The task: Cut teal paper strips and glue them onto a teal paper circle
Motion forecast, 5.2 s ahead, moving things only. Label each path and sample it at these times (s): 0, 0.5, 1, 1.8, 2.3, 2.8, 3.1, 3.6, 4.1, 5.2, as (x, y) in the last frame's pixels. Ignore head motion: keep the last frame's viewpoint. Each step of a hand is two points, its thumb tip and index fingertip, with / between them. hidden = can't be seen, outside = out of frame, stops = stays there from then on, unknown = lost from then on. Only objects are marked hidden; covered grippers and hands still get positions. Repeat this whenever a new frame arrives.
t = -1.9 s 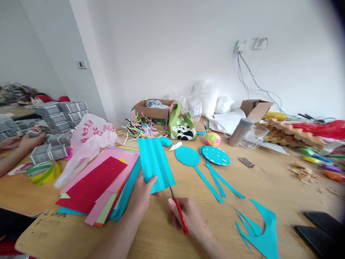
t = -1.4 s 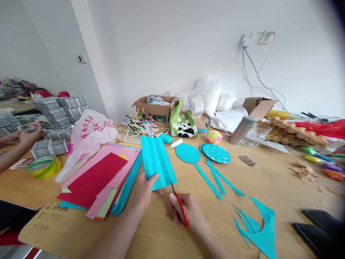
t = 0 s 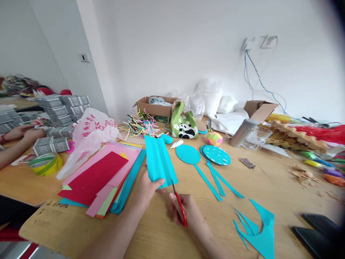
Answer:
left hand: (168, 178)/(158, 163) (168, 181)/(159, 160) (167, 183)/(163, 165) (170, 185)/(165, 167) (172, 185)/(165, 166) (170, 184)/(164, 164) (170, 184)/(162, 163) (174, 184)/(166, 169) (172, 183)/(164, 168) (173, 184)/(166, 172)

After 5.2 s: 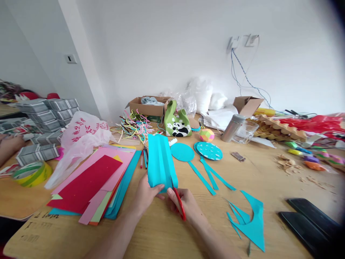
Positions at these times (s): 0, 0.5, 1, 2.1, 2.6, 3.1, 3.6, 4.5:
left hand: (167, 183)/(160, 172) (165, 184)/(160, 170) (167, 185)/(161, 170) (170, 184)/(164, 172) (170, 184)/(163, 173) (170, 184)/(164, 173) (172, 186)/(167, 176) (173, 190)/(167, 177)
right hand: (167, 188)/(172, 206) (163, 193)/(171, 204) (164, 193)/(170, 202) (168, 186)/(175, 203) (168, 187)/(175, 202) (168, 188)/(177, 201) (168, 188)/(178, 200) (171, 185)/(176, 200)

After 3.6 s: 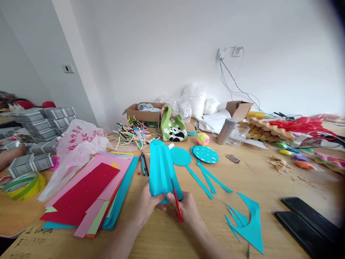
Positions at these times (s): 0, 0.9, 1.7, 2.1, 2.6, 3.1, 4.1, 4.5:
creased teal paper sheet: (161, 168) (163, 172) (165, 174) (165, 174) (155, 186) (152, 182) (152, 189) (153, 189)
red-handled scissors: (177, 201) (179, 200) (180, 199) (181, 199) (175, 206) stops
left hand: (170, 191)/(165, 181) (171, 195)/(165, 182) (172, 198)/(166, 184) (169, 195)/(168, 182) (145, 172)/(155, 171) (152, 180)/(150, 171) (155, 181)/(152, 175) (156, 182)/(154, 178)
right hand: (166, 194)/(177, 205) (169, 190)/(175, 206) (170, 188)/(177, 204) (171, 188)/(178, 204) (163, 202)/(174, 213) (162, 200)/(173, 216) (160, 203)/(175, 216) (163, 198)/(173, 216)

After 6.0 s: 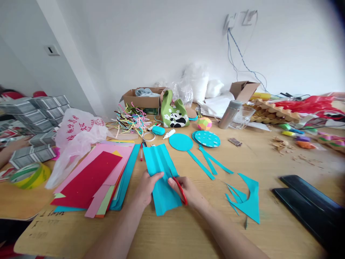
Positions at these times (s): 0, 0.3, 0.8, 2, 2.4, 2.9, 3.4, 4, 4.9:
creased teal paper sheet: (162, 178) (162, 178) (162, 179) (163, 178) (163, 179) (163, 180) (165, 182) (166, 183) (167, 185)
left hand: (166, 171)/(164, 166) (166, 171)/(164, 165) (164, 171)/(163, 164) (165, 171)/(164, 166) (166, 172)/(165, 165) (168, 173)/(167, 166) (169, 174)/(168, 166) (170, 175)/(170, 169) (172, 176)/(171, 171)
right hand: (166, 182)/(179, 191) (166, 180)/(180, 190) (166, 180)/(179, 190) (167, 180)/(179, 190) (168, 178)/(179, 190) (168, 177)/(179, 189) (170, 176)/(179, 188) (172, 174)/(179, 189) (173, 173)/(180, 187)

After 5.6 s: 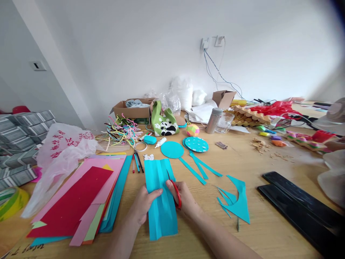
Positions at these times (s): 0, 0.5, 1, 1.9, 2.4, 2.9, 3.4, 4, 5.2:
creased teal paper sheet: (161, 198) (162, 199) (163, 201) (164, 204) (165, 206) (166, 206) (154, 191) (135, 180) (138, 170)
red-handled scissors: (175, 191) (176, 190) (177, 188) (179, 188) (180, 186) (181, 186) (179, 186) (174, 193) (171, 201)
long teal paper strip: hidden hidden hidden hidden hidden hidden (174, 175) (180, 173) (188, 189)
left hand: (165, 188)/(164, 182) (166, 189)/(166, 184) (167, 190)/(167, 186) (169, 192)/(168, 186) (170, 194)/(169, 187) (171, 195)/(170, 189) (159, 181)/(157, 179) (138, 174)/(134, 172) (148, 180)/(144, 170)
right hand: (165, 181)/(175, 195) (168, 179)/(174, 194) (170, 177)/(173, 193) (171, 174)/(174, 193) (171, 174)/(177, 192) (173, 172)/(177, 191) (175, 170)/(170, 189) (170, 175)/(165, 199) (157, 194)/(169, 210)

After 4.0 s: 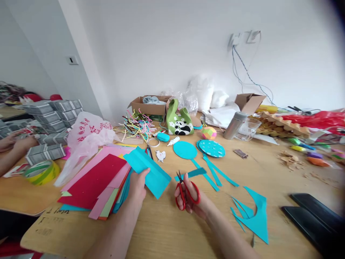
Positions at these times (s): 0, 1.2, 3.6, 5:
creased teal paper sheet: (148, 172) (151, 163) (159, 169) (163, 170)
red-handled scissors: (185, 192) (182, 200) (181, 198) (181, 196)
long teal paper strip: (194, 173) (201, 191) stops
left hand: (151, 168)/(147, 165) (160, 175)/(157, 164) (168, 179)/(166, 172) (171, 182)/(171, 175)
right hand: (183, 174)/(175, 196) (169, 190)/(178, 207) (168, 189)/(179, 204) (170, 187)/(179, 204)

